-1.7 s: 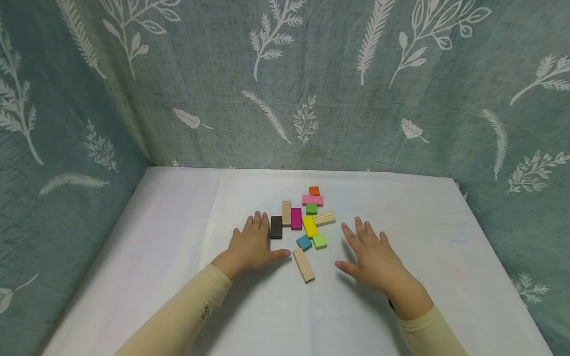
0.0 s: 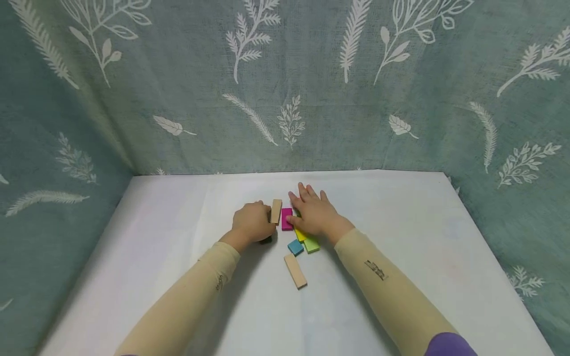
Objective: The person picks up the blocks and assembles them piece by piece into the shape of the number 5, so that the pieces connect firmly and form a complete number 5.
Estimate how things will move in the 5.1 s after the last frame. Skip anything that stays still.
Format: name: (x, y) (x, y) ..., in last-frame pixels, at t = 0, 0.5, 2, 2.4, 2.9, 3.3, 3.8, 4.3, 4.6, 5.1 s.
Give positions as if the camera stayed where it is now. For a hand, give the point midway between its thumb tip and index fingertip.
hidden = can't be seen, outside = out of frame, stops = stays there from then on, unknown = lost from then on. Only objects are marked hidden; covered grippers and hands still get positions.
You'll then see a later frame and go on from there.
plain wooden block: (276, 211) (275, 208) (273, 205) (295, 196) (303, 202) stops
small orange block: (305, 200) (308, 220) (309, 235) (309, 235) (309, 235) (309, 235) (308, 236) (316, 230) (329, 206) (322, 201)
black block: (265, 238) (264, 237) (274, 253) stops
magenta block: (287, 219) (298, 254) (294, 266) stops
light pink block: (303, 210) (302, 234) (313, 262) stops
yellow block: (300, 234) (315, 271) (329, 294) stops
small blue block: (296, 247) (305, 273) (312, 296) stops
small lime green block: (312, 245) (324, 282) (342, 316) stops
left hand: (266, 222) (260, 221) (264, 204) (286, 196) (287, 199) (264, 220) unknown
right hand: (281, 208) (287, 243) (316, 237) unknown

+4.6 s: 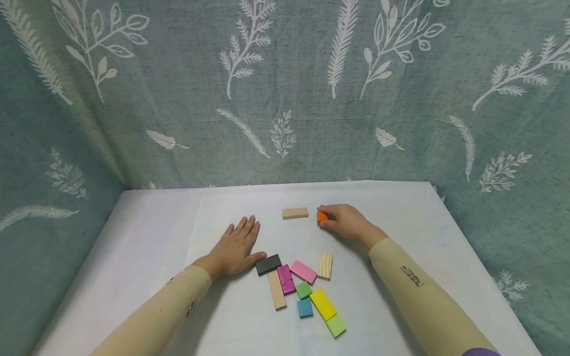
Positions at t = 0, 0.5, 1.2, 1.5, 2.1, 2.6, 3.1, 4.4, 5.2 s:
black block: (268, 264) (268, 264) (268, 264) (268, 264) (268, 264) (268, 267) (252, 268) (248, 244) (274, 222)

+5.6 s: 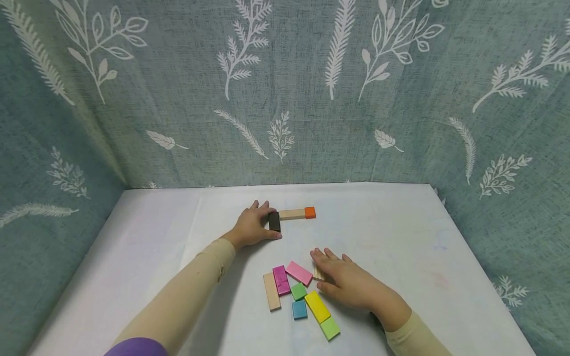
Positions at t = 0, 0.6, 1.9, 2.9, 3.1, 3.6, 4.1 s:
magenta block: (281, 280) (281, 280) (281, 280) (280, 276) (276, 266) (273, 242) (275, 244)
light pink block: (299, 273) (299, 273) (296, 273) (315, 261) stops
left hand: (271, 222) (270, 218) (254, 270) (275, 274) (271, 263) (268, 241) (269, 243)

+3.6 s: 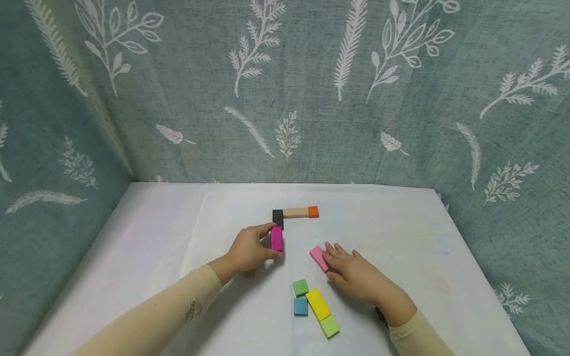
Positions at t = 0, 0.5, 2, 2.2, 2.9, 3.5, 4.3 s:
plain wooden block: (249, 272) (249, 272) (249, 272) (249, 272) (249, 253) (248, 271) (301, 248)
left hand: (271, 238) (273, 240) (272, 219) (275, 224) stops

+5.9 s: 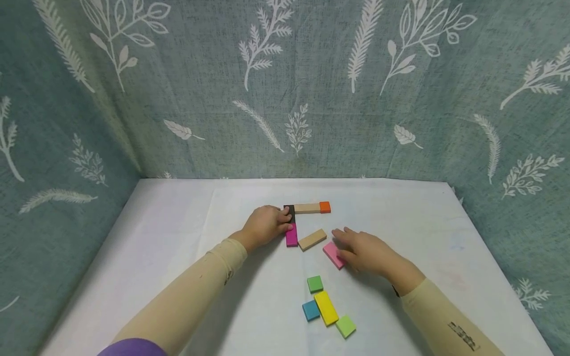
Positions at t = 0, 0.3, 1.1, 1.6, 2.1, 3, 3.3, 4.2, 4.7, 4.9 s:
small green block: (315, 284) (315, 284) (315, 284) (319, 276) (321, 271) (335, 234) stops
right hand: (326, 243) (333, 259) (310, 272) (315, 275) (312, 269) (327, 233) (333, 236) (353, 253) (359, 262) (351, 259)

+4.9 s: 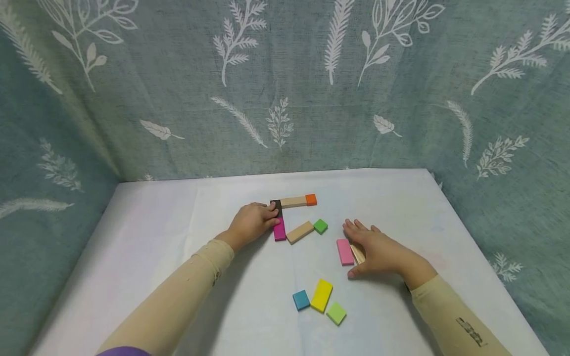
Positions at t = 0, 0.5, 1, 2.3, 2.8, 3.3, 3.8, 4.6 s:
light pink block: (345, 252) (342, 250) (332, 245) stops
right hand: (338, 249) (331, 248) (323, 243) (323, 244) (326, 244) (358, 256) (346, 254) (343, 257)

